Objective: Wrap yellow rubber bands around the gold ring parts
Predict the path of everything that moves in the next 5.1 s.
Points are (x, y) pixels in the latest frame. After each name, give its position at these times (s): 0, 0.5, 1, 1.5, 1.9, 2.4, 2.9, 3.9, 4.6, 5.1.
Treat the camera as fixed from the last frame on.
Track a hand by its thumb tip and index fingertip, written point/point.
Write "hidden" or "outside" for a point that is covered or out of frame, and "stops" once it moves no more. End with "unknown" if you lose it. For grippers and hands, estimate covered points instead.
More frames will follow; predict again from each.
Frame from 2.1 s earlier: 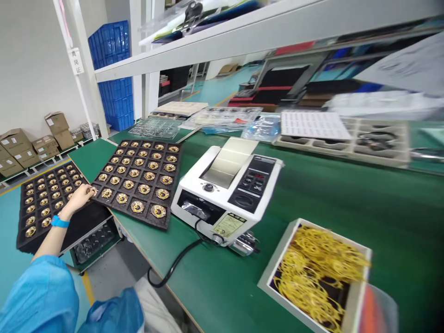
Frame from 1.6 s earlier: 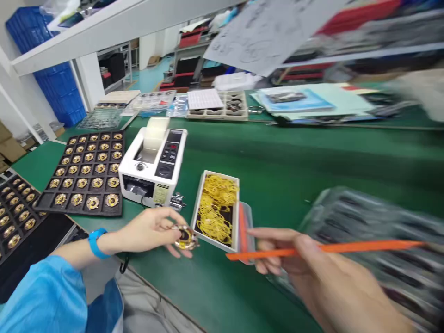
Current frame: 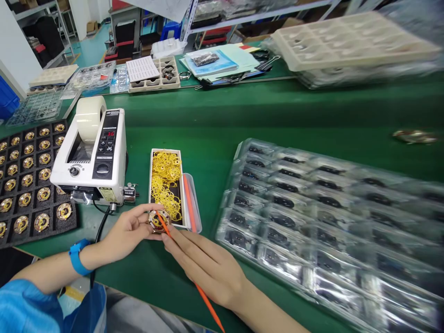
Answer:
gold ring-shaped watch case: (159, 221) (154, 230) (151, 229) (155, 224) (154, 224) (153, 220) (151, 218) (143, 211) (156, 222) (164, 219)
orange plastic stick: (191, 273) (243, 268) (235, 275) (177, 233) (181, 235) (188, 241) (177, 267) (258, 258) hidden hidden
left hand: (162, 228)/(167, 209) (167, 235)/(162, 223) (165, 233)/(160, 226) (160, 239)/(166, 213) (155, 236)/(164, 212) (154, 233)/(161, 207) (156, 233)/(160, 208) (152, 222)/(148, 198) (163, 230)/(164, 210) (168, 226)/(175, 207)
right hand: (175, 247)/(158, 241) (203, 237)/(187, 234) (201, 241)/(181, 237) (167, 223)/(162, 226) (165, 230)/(164, 239) (166, 225)/(163, 222) (161, 238)/(152, 239) (270, 238)/(248, 231) unknown

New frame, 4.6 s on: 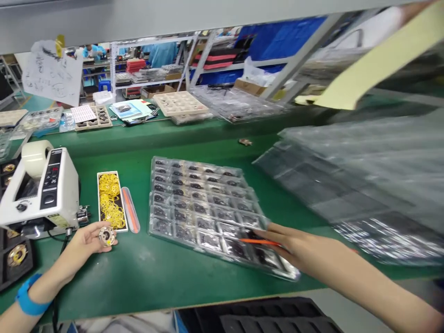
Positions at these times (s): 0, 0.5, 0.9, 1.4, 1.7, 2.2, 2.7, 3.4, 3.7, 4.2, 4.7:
gold ring-shaped watch case: (107, 236) (111, 230) (111, 226) (114, 230) (115, 231) (114, 232) (113, 232) (111, 238) (111, 240) (109, 238) (107, 240)
orange plastic stick: hidden hidden (135, 215) (134, 221) (133, 222) (129, 223) (128, 223) (130, 246) (129, 251) (127, 251) (138, 237)
left hand: (111, 240)/(112, 224) (113, 235)/(117, 218) (111, 233)/(115, 212) (113, 240)/(121, 216) (113, 242)/(121, 218) (118, 238)/(121, 223) (116, 231)/(116, 227) (118, 234)/(114, 226) (114, 239)/(119, 227) (112, 241)/(118, 228) (115, 235)/(108, 234)

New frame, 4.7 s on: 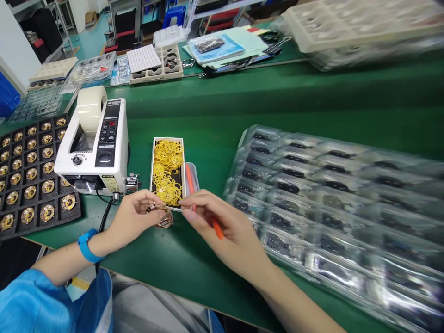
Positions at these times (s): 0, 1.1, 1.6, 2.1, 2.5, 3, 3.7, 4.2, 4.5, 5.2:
gold ring-shaped watch case: (162, 216) (161, 211) (157, 201) (167, 213) (170, 214) (171, 217) stops
orange plastic stick: (216, 228) (198, 237) (208, 218) (212, 223) (217, 240) (206, 212) (205, 213) (204, 213) (204, 211) (201, 210)
piece of clear tape: hidden hidden hidden hidden (82, 190) (162, 211) (173, 227) stops
left hand: (176, 214)/(162, 209) (180, 213)/(164, 211) (165, 200)/(159, 200) (151, 225)/(153, 215) (80, 189)/(83, 196) (154, 206)/(141, 222) (175, 217)/(164, 229) (173, 215)/(163, 228) (173, 214)/(163, 227) (171, 214)/(160, 226)
right hand: (186, 208)/(180, 211) (172, 216)/(179, 234) (178, 204)/(180, 229) (173, 218)/(177, 232) (173, 226)/(182, 235) (185, 217)/(183, 228) (185, 217)/(183, 231) (185, 216)/(182, 230) (184, 218)/(182, 230) (183, 218)/(177, 228)

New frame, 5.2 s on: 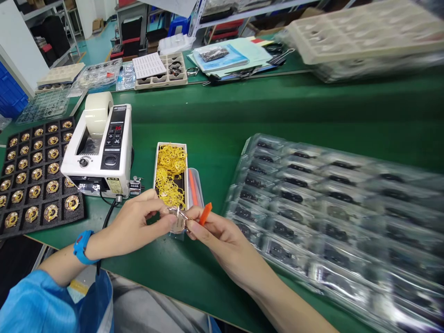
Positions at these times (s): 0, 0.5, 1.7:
gold ring-shaped watch case: (178, 219) (175, 216) (183, 182)
orange plastic stick: (205, 215) (205, 214) (200, 178)
left hand: (174, 217)/(163, 228) (169, 210)/(156, 213) (92, 234)/(101, 237)
right hand: (187, 221)/(180, 232) (188, 217)/(185, 230) (185, 183)/(201, 194)

